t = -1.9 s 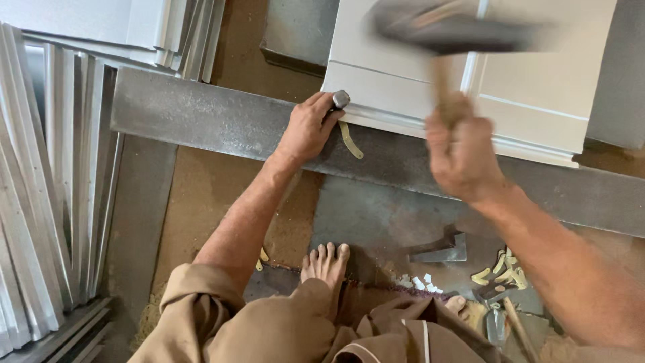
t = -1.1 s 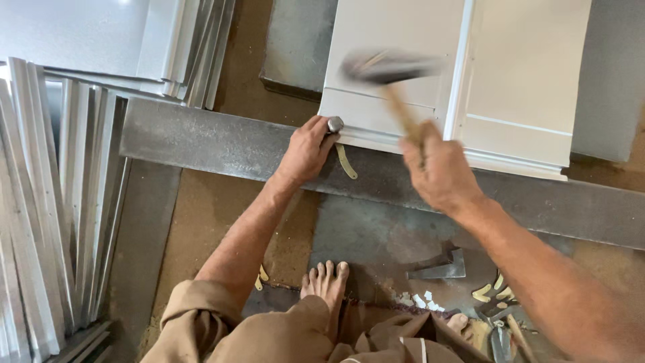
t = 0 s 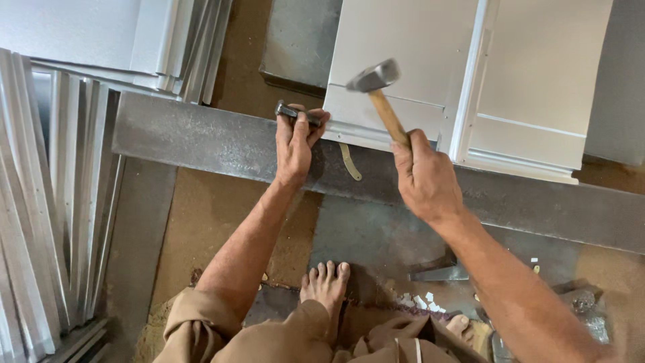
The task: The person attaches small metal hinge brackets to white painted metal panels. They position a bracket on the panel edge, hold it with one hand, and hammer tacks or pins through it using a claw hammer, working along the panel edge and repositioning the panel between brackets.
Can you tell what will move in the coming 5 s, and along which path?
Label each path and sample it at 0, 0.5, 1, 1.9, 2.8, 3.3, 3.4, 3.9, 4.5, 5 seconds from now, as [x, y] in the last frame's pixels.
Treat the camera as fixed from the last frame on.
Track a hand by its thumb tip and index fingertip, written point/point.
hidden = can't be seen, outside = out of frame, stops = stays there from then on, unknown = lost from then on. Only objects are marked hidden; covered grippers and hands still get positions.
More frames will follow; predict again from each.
cross-peen hammer with light wooden handle: [383, 105] [365, 149] [435, 183] [493, 247] [442, 184] [465, 358] stops
hammer with long darkened handle: hidden hidden hidden hidden hidden outside [517, 362] [573, 302] [555, 256] [577, 257]
steel punch: [298, 115] [298, 113] [338, 146] [315, 158] [311, 163] [419, 174] [417, 173] [405, 212] stops
white metal panel with brass brackets: [466, 81] [468, 74] [469, 73] [459, 96] [458, 104] [452, 97] [458, 80] [448, 102] [442, 118] [445, 109]
left hand: [301, 110]/[305, 104] [301, 111]/[303, 106] [348, 168]/[338, 137] [332, 161]/[319, 146] [334, 158]/[318, 152] [421, 170]/[424, 162] [420, 162]/[420, 162] [409, 217]/[429, 197] [403, 218]/[431, 201] [400, 217]/[428, 198]
right hand: [391, 148]/[402, 155] [379, 172]/[395, 175] [444, 218]/[466, 233] [507, 273]/[505, 253] [476, 217]/[469, 197] [495, 348]/[511, 334] [502, 348]/[518, 336] [566, 324]/[586, 305] [554, 271]/[567, 250] [568, 264]/[588, 242]

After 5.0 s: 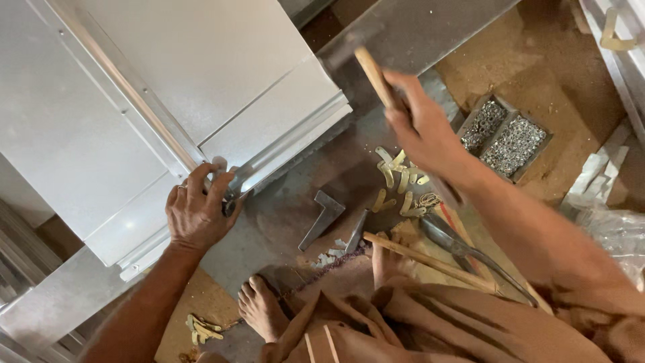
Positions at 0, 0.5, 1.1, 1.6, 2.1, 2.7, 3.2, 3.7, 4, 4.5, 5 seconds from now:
hammer with long darkened handle: [388, 96] [435, 113] [416, 135] [434, 128] [422, 104] [464, 11] [181, 167] [61, 251] [48, 265] [80, 191] [94, 260]
steel punch: [230, 204] [231, 203] [229, 205] [250, 187] [252, 185] [255, 186] [236, 191] [236, 185] hidden hidden hidden
white metal panel with brass brackets: [136, 96] [133, 88] [132, 92] [147, 79] [137, 65] [138, 73] [154, 77] [113, 86] [106, 88] [135, 88] [100, 88]
left hand: [237, 200]/[229, 171] [238, 198]/[232, 172] [241, 198]/[230, 172] [260, 182]/[247, 155] [265, 180]/[251, 152] [266, 177]/[253, 150] [239, 188]/[212, 166] [220, 176]/[211, 147] [213, 173]/[205, 146] [225, 170]/[221, 160] [209, 167]/[207, 154]
right hand: [386, 111]/[383, 70] [448, 150]/[445, 112] [436, 158]/[426, 123] [420, 138]/[413, 131] [415, 111]/[403, 111] [466, 27]/[478, 37] [223, 169]/[186, 151] [86, 257]/[54, 257] [46, 267]/[53, 269] [69, 194]/[81, 181] [103, 250]/[98, 269]

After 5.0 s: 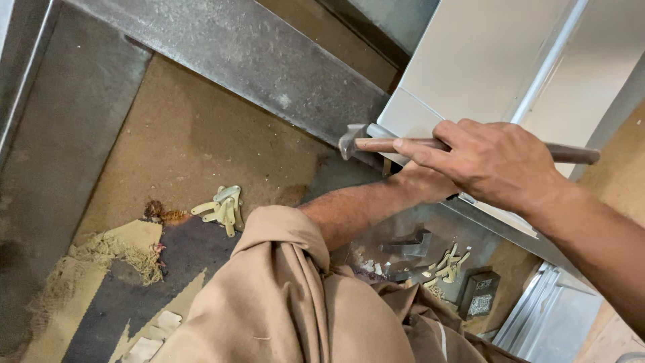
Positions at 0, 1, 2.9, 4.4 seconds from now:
hammer with long darkened handle: [428, 147] [436, 126] [429, 301] [456, 293]
white metal panel with brass brackets: [524, 91] [530, 73] outside [545, 137]
L-shaped steel dolly: [412, 245] [412, 245] [399, 246] [576, 167]
curved brass hinge bracket: [386, 167] [386, 167] [484, 211] [457, 271]
left hand: [468, 178]/[473, 171] [477, 180]/[489, 165] unknown
right hand: [443, 154]/[397, 140] [425, 134]/[380, 119] [400, 246]/[407, 220] [458, 295]/[451, 283]

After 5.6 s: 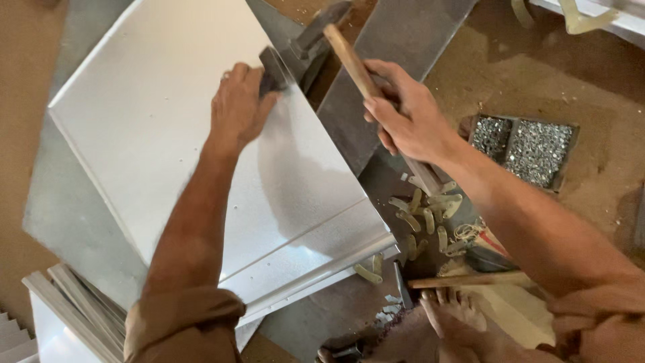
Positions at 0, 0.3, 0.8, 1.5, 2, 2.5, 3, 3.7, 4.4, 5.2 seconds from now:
hammer with long darkened handle: [365, 83] [440, 203] [453, 208] [460, 185] [473, 222] [455, 242] [453, 201] [505, 166] [480, 223] [471, 179]
white metal panel with brass brackets: [207, 161] [202, 164] [238, 187] [239, 158] [272, 175] [272, 158] [274, 155] [257, 188] [274, 163] [290, 120]
L-shaped steel dolly: [272, 73] [347, 190] [382, 188] [479, 207] [526, 224] [456, 203] [330, 194] [341, 196] [345, 205] [400, 105]
curved brass hinge bracket: [370, 270] [370, 270] [370, 275] [401, 242] hidden hidden hidden hidden hidden hidden
left hand: [285, 90]/[267, 62] [353, 215]/[338, 189] [394, 227]/[372, 198] [269, 302]/[247, 285] [389, 256]/[362, 214] [397, 233]/[366, 209] [377, 230]/[359, 178] [362, 239]/[357, 203] [367, 243]/[356, 206] [427, 148]/[430, 89]
right hand: [365, 102]/[361, 67] [440, 224]/[437, 199] [457, 223]/[465, 204] [464, 229]/[493, 200] [502, 235]/[522, 233] [460, 237]/[457, 223] [445, 202]/[459, 186] [461, 222]/[461, 218] [446, 216]/[458, 206] [457, 144]/[450, 147]

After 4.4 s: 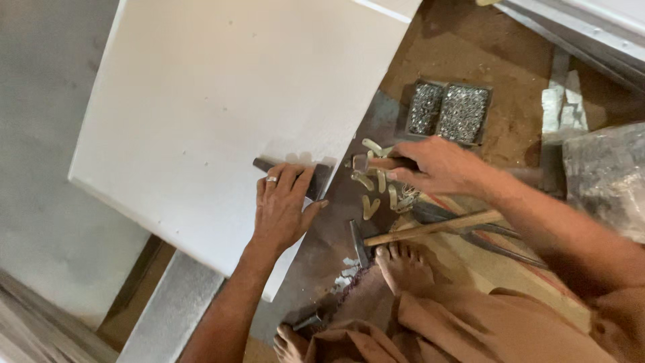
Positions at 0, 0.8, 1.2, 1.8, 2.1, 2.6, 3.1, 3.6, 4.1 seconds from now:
hammer with long darkened handle: [418, 166] [402, 134] [391, 150] [400, 143] stops
white metal panel with brass brackets: [232, 121] [253, 70] [251, 66] [228, 93] [188, 128] [229, 135] outside outside hidden
L-shaped steel dolly: [302, 174] [350, 78] [345, 82] [325, 238] hidden hidden hidden [311, 236] [311, 236]
left hand: [323, 202]/[312, 166] [374, 111]/[374, 55] [369, 110]/[361, 69] [341, 255]/[319, 233] [330, 199]/[307, 187] [353, 255]/[337, 232] [394, 163]/[397, 128] [266, 235]/[272, 213] outside
right hand: [392, 171]/[402, 163] [398, 106]/[393, 111] [381, 126]/[378, 131] outside [375, 193]/[383, 176] [369, 203]/[357, 199] [597, 56]/[587, 38] outside/[636, 35] [244, 308]/[245, 327]

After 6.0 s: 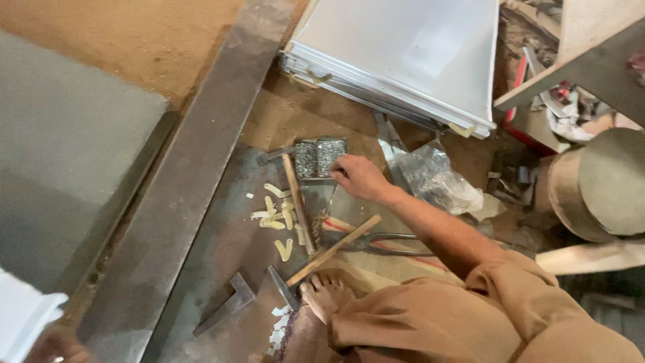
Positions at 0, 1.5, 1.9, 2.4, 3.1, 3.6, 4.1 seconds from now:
steel punch: outside outside outside [240, 358] [228, 290] [245, 288] [205, 288]
L-shaped steel dolly: [230, 305] [230, 305] [230, 291] [203, 321] stops
white metal panel with center rib: [22, 318] hidden outside stops
curved brass hinge bracket: [284, 249] [284, 249] [284, 249] [278, 251] [258, 260] [266, 259] [210, 259]
right hand: [328, 175]/[328, 170] [412, 108]/[409, 83] [328, 263]/[315, 250] [304, 256]/[293, 242] [278, 247]/[280, 245] [283, 228]/[278, 223] [318, 151]/[318, 148]

